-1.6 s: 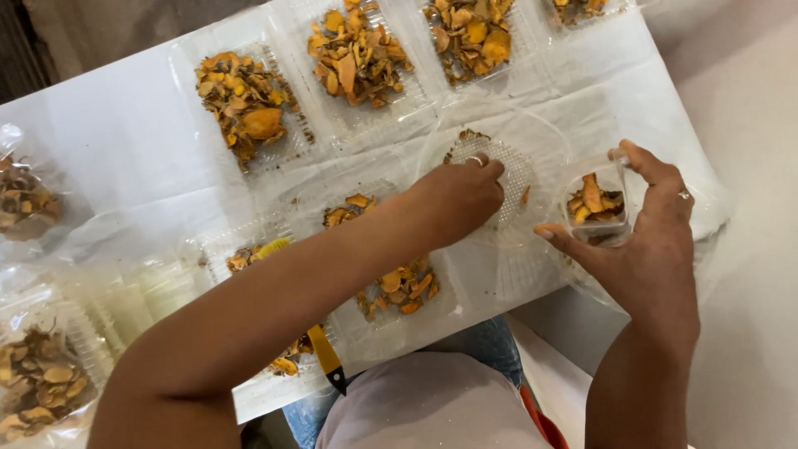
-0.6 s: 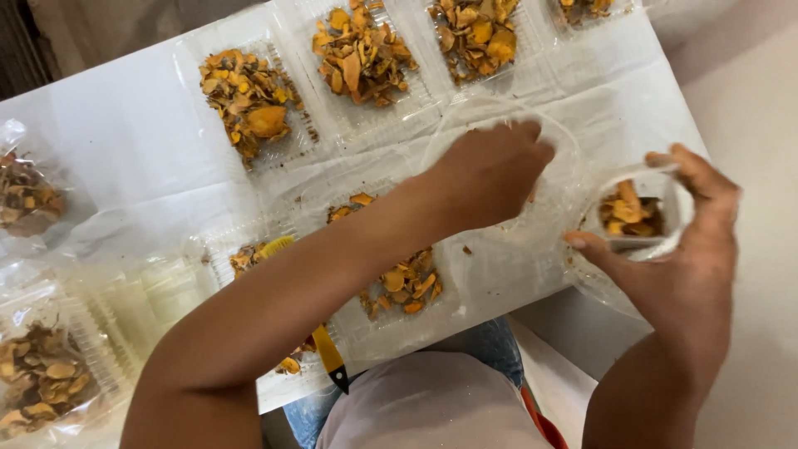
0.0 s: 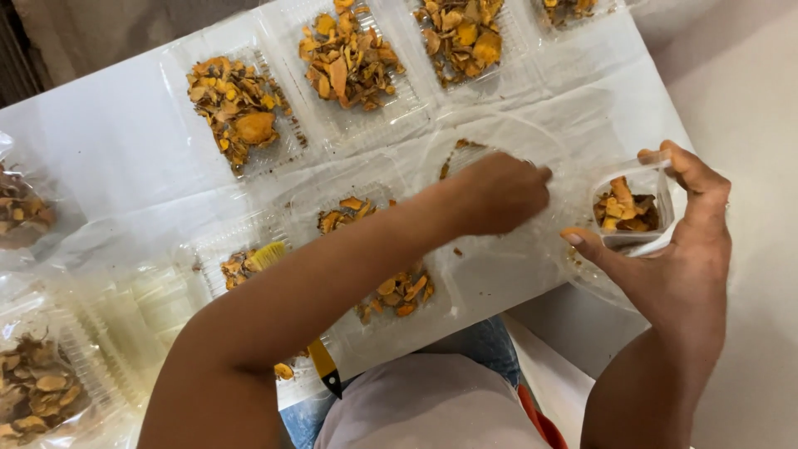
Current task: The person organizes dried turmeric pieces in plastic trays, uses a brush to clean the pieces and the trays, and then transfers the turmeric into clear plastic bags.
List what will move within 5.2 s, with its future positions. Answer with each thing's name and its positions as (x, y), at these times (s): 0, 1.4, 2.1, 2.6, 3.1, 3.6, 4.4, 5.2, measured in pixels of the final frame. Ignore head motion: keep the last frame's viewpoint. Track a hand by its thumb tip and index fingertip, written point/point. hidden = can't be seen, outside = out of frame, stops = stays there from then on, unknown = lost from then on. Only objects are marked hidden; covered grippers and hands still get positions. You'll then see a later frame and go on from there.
clear zip bag of turmeric pieces: (626, 208) (607, 206) (631, 235) (574, 259) (493, 284) (429, 290) (439, 333) hidden
left hand: (531, 192)/(521, 194) (443, 211)/(446, 232) (644, 333)/(600, 233) (553, 268)/(539, 277) (475, 276)/(475, 242) (456, 208)/(438, 216) (385, 262)/(368, 265) unknown
right hand: (570, 237)/(672, 155) (551, 232)/(652, 154) (627, 302)/(690, 162) (651, 239)/(633, 163) (615, 210)/(581, 197) (496, 208)/(507, 190) (532, 212)/(529, 217) (557, 231)/(564, 203)

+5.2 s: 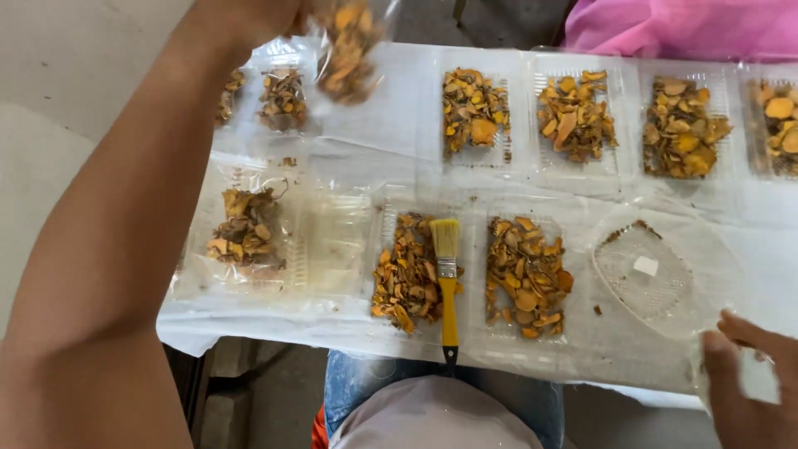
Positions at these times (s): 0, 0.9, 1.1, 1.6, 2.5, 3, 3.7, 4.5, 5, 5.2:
yellow paintbrush with black tip: (448, 289) (448, 289) (448, 289) (448, 289) (427, 293) (457, 300) (445, 286) (441, 292) (465, 288) (474, 288)
thin dried turmeric sliver: hidden hidden hidden hidden hidden (543, 259) (636, 250) (608, 223) stops
round dried turmeric slice: hidden hidden hidden hidden hidden hidden hidden hidden (575, 271) (585, 283)
right hand: (712, 332)/(725, 313) (717, 319)/(675, 299) (722, 326)/(683, 302) (693, 301)/(696, 283) (526, 275)/(527, 270) (548, 272)/(550, 271) (645, 259)/(647, 252) (512, 312)/(520, 285) (595, 281)/(560, 264) (604, 288)/(575, 265)

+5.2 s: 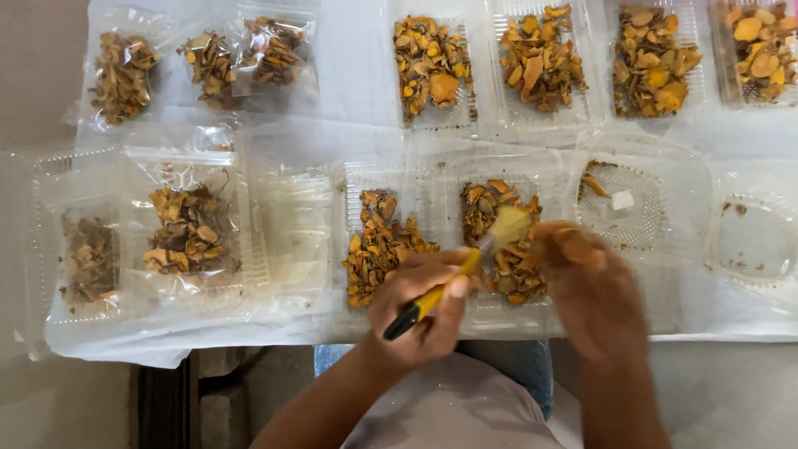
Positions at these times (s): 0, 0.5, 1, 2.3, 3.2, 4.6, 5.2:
yellow paintbrush with black tip: (459, 272) (401, 268) (455, 283) (427, 272) (409, 275) (416, 273) (475, 271)
round dried turmeric slice: (574, 246) (585, 222) (595, 200) (595, 200) hidden hidden hidden
narrow dark-edged turmeric slice: hidden hidden hidden (526, 208) (632, 233) stops
left hand: (459, 289)/(453, 280) (396, 289)/(390, 275) (448, 296)/(449, 294) (419, 299)/(414, 283) (408, 293)/(402, 279) (420, 292)/(409, 278) (472, 289)/(476, 289)
right hand: (595, 251)/(561, 228) (523, 233)/(537, 217) (519, 241)/(526, 232) (521, 228)/(513, 213) (513, 186)/(515, 181) (517, 206)/(522, 190) (537, 215)/(539, 215)

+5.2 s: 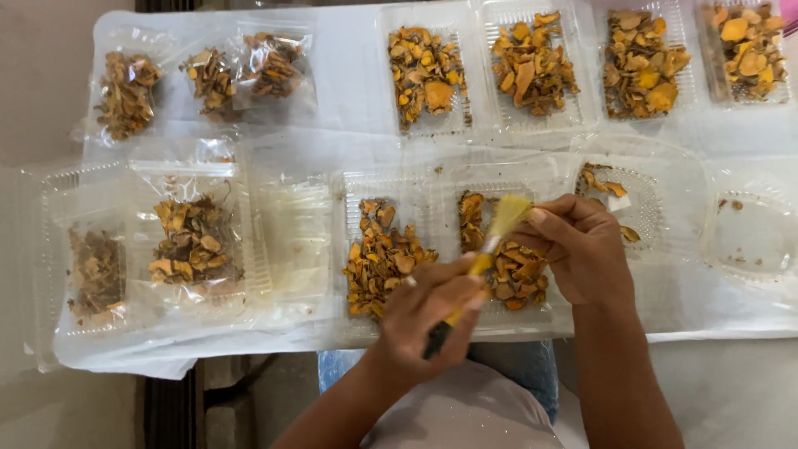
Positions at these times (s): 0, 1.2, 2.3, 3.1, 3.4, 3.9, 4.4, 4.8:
yellow paintbrush with black tip: (475, 272) (424, 279) (413, 295) (409, 289) (436, 284) (455, 285) (435, 281) (425, 282)
small dried turmeric piece: hidden hidden hidden hidden (503, 230) (521, 216) (654, 206) hidden
left hand: (473, 290)/(476, 290) (428, 308)/(420, 295) (413, 314)/(402, 300) (408, 309)/(398, 297) (436, 310)/(427, 292) (458, 297)/(452, 283) (440, 292)/(438, 278) (428, 288)/(423, 278)
right hand: (536, 217)/(538, 218) (501, 234)/(507, 226) (521, 215)/(520, 191) (485, 230)/(491, 225) (507, 243)/(504, 221) (530, 236)/(527, 219) (656, 202)/(666, 178) (541, 277)/(536, 260)

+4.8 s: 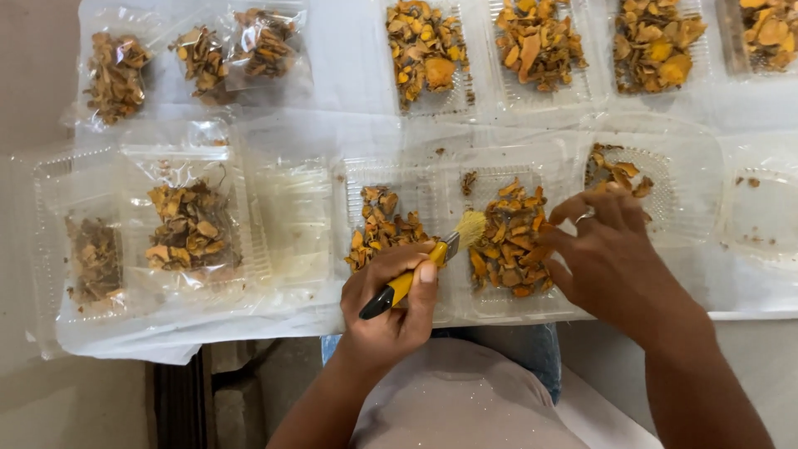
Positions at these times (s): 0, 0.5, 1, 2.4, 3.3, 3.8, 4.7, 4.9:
yellow paintbrush with black tip: (426, 264) (468, 283) (440, 268) (441, 264) (466, 265) (430, 266) (460, 271) (458, 276)
small orange turmeric slice: hidden (537, 241) (602, 195) stops
flat orange turmeric slice: hidden hidden hidden hidden hidden hidden (533, 218) (549, 211)
left hand: (429, 270)/(424, 261) (453, 292)/(449, 297) (445, 284)/(444, 279) (446, 273)/(440, 263) (454, 288)/(449, 299) (427, 291)/(419, 273) (452, 301)/(443, 282) (462, 294)/(457, 282)
right hand: (545, 260)/(540, 242) (541, 246)/(537, 237) (607, 213)/(615, 208) (618, 206)/(632, 202) (557, 230)/(547, 228) (649, 200)/(653, 198) (538, 229)/(543, 220) (550, 223)/(558, 219)

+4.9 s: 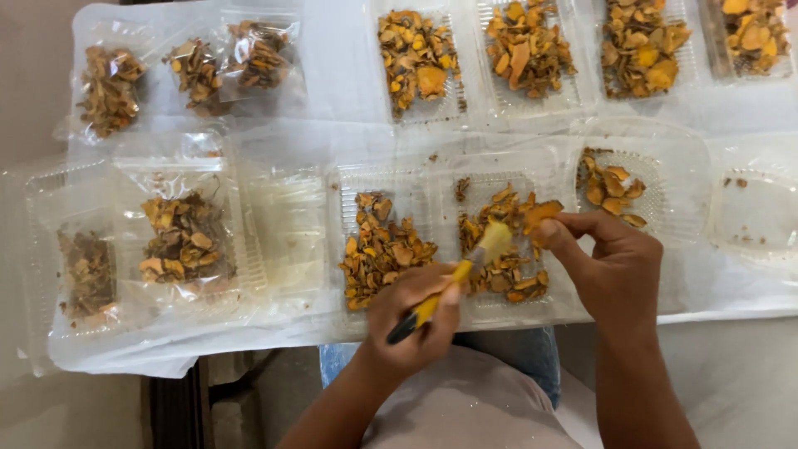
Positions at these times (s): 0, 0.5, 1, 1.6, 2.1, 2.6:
yellow paintbrush with black tip: (454, 279) (435, 272) (418, 273) (455, 277) (422, 262) (407, 258)
flat orange turmeric slice: (542, 213) (644, 190) (606, 202) stops
left hand: (458, 297)/(453, 285) (435, 285)/(423, 274) (418, 286)/(406, 278) (454, 287)/(451, 280) (411, 255)/(417, 252) (398, 265)/(395, 255)
right hand: (544, 225)/(553, 221) (647, 199)/(658, 195) (509, 278)/(516, 268) (535, 231)/(543, 213) (528, 260)/(548, 240) (615, 195)/(621, 181)

